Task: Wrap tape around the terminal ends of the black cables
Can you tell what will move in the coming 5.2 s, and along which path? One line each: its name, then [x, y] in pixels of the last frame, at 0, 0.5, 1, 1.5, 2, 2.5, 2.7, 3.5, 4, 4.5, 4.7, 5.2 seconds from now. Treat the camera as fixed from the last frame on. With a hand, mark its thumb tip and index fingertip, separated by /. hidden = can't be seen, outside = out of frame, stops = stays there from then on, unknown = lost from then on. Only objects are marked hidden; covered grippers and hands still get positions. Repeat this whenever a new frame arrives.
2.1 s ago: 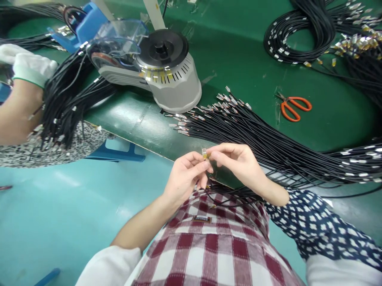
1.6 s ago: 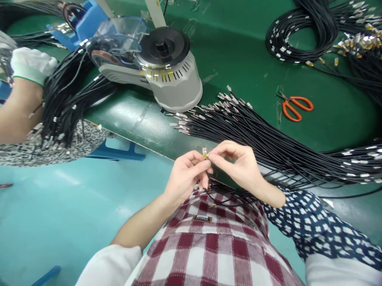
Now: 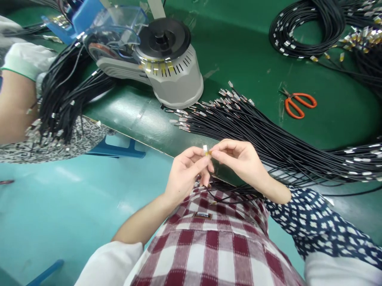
black cable with metal terminal: [205, 150] [208, 151] [205, 151] [205, 151] [206, 150] [210, 152] [210, 156] [204, 152] [208, 187] stops
black cable with metal terminal: hidden hidden hidden hidden hidden hidden hidden hidden hidden [186, 137] [192, 140] [195, 139]
piece of yellow tape: [208, 154] [209, 155] [209, 155] [209, 154] [208, 154] [210, 156] [210, 157] [205, 155] [208, 187] stops
left hand: [211, 158]/[206, 158] [215, 161]/[205, 164] [208, 153]/[204, 159] [208, 153]/[206, 158] [214, 161]/[206, 162] [215, 161]/[211, 161] [216, 164]/[209, 162] [210, 160]/[209, 165] [194, 175]/[185, 189] [201, 150]/[198, 150] [196, 144]/[193, 138] [203, 145]/[204, 142]
right hand: [211, 153]/[211, 155] [212, 154]/[213, 157] [211, 153]/[211, 157] [211, 153]/[211, 157] [211, 153]/[212, 156] [211, 155]/[215, 160] [212, 157]/[214, 161] [217, 142]/[213, 146] [222, 138]/[221, 144] [214, 141]/[216, 141] [214, 144]/[216, 148] [204, 132]/[202, 132]

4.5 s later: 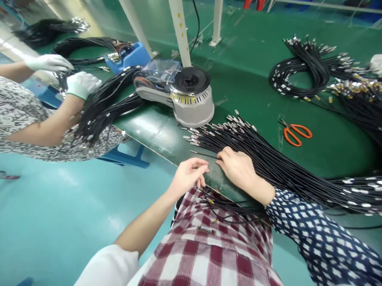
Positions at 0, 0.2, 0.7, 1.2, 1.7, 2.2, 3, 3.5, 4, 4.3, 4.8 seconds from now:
black cable with metal terminal: [196, 153] [200, 155] [204, 154] [204, 156] [204, 156] [203, 157] [207, 158] [213, 160] [218, 166] stops
piece of yellow tape: hidden hidden hidden hidden [186, 92] [207, 137] [222, 157] [222, 165] [219, 167] stops
piece of yellow tape: hidden hidden hidden hidden hidden [214, 148] [225, 171] [225, 158] hidden hidden hidden
left hand: [209, 164]/[206, 165] [206, 158]/[203, 154] [211, 160]/[212, 158] [212, 159]/[213, 162] [212, 159]/[213, 163] [211, 160]/[212, 163] [219, 163]/[215, 167] [218, 166]/[215, 155] [222, 173]/[223, 160] [221, 171]/[222, 161] [221, 172]/[214, 168]
right hand: [220, 158]/[221, 159] [220, 161]/[221, 165] [213, 150]/[211, 149] [192, 92]/[197, 103] [187, 94]/[193, 97] [210, 136]/[210, 141] [227, 156]/[219, 161] [222, 166]/[224, 170] [219, 167]/[223, 172] stops

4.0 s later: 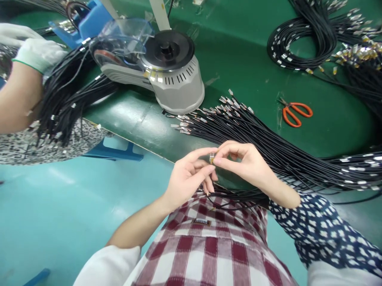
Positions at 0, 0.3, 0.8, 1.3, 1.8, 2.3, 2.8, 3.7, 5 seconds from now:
black cable with metal terminal: [212, 158] [212, 158] [210, 155] [213, 158] [212, 160] [213, 161] [200, 159] [207, 195] [207, 195]
black cable with metal terminal: hidden hidden hidden hidden hidden hidden hidden [197, 141] [202, 156]
piece of yellow tape: [213, 160] [212, 161] [211, 159] [213, 161] [212, 161] [213, 164] [202, 163] [207, 195] [207, 195]
piece of yellow tape: hidden hidden hidden [216, 152] [217, 150] [214, 152] [222, 133] [214, 129] [215, 164]
left hand: [216, 166]/[217, 150] [215, 164]/[216, 152] [215, 165]/[208, 160] [215, 163]/[211, 168] [218, 168]/[210, 169] [219, 169]/[217, 171] [204, 167]/[203, 171] [195, 152]/[193, 146] [214, 166]/[209, 166]
right hand: [213, 160]/[217, 165] [213, 160]/[217, 165] [214, 160]/[214, 165] [213, 162]/[216, 164] [215, 161]/[217, 165] [214, 165]/[214, 163] [218, 144]/[218, 144] [209, 141]/[210, 143] [216, 163]/[217, 165]

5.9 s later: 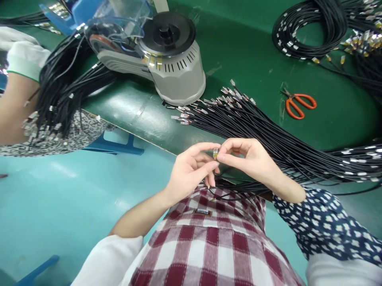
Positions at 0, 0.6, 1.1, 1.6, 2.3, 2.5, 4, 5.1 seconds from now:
black cable with metal terminal: [215, 153] [214, 152] [213, 151] [213, 155] [211, 157] [213, 159] hidden [192, 150]
piece of yellow tape: [216, 157] [215, 156] [214, 156] [214, 159] [212, 159] [214, 161] hidden [188, 151]
left hand: [219, 162]/[218, 147] [215, 156]/[218, 150] [221, 163]/[211, 164] [222, 162]/[216, 167] [221, 164]/[215, 168] [219, 164]/[216, 170] [183, 148]/[181, 157] [180, 145]/[179, 153]
right hand: [214, 158]/[221, 161] [213, 158]/[219, 161] [216, 157]/[218, 158] [217, 158]/[222, 160] [215, 160]/[214, 157] [215, 159]/[216, 159] [200, 79]/[193, 73] [196, 95]/[192, 91]

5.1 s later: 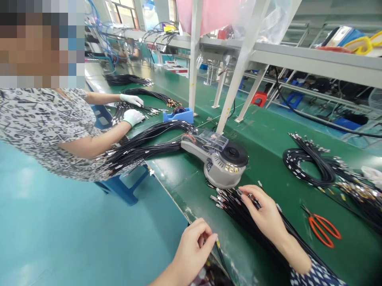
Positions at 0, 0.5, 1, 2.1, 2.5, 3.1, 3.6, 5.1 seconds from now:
left hand: [215, 234]/[210, 244] [213, 230]/[209, 241] [212, 226]/[208, 237] [211, 208]/[208, 217] [211, 196]/[210, 207] [209, 196]/[208, 207] stops
right hand: [243, 195]/[239, 190] [245, 199]/[241, 195] [247, 200]/[243, 196] [247, 204]/[245, 201] [247, 206]/[245, 205] [246, 205]/[245, 207] [246, 205]/[244, 207] [252, 152]/[247, 160]

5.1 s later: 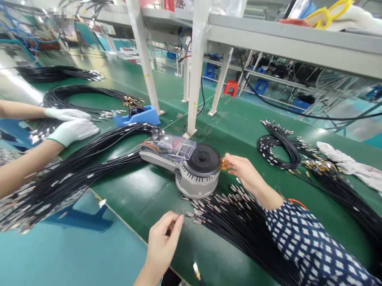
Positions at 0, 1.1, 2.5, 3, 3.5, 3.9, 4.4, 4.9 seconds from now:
black cable with metal terminal: hidden hidden hidden hidden hidden [219, 252] [239, 244] outside
small bunch of yellow tape pieces: [224, 164] [225, 161] [274, 240] [282, 267] [280, 267] [279, 263] [283, 261] outside
right hand: [224, 153]/[221, 162] [225, 158]/[226, 159] [278, 247]/[275, 233] [289, 267]/[283, 256] [288, 267]/[280, 254] [285, 267]/[280, 253] [292, 266]/[285, 253] outside/[292, 279]

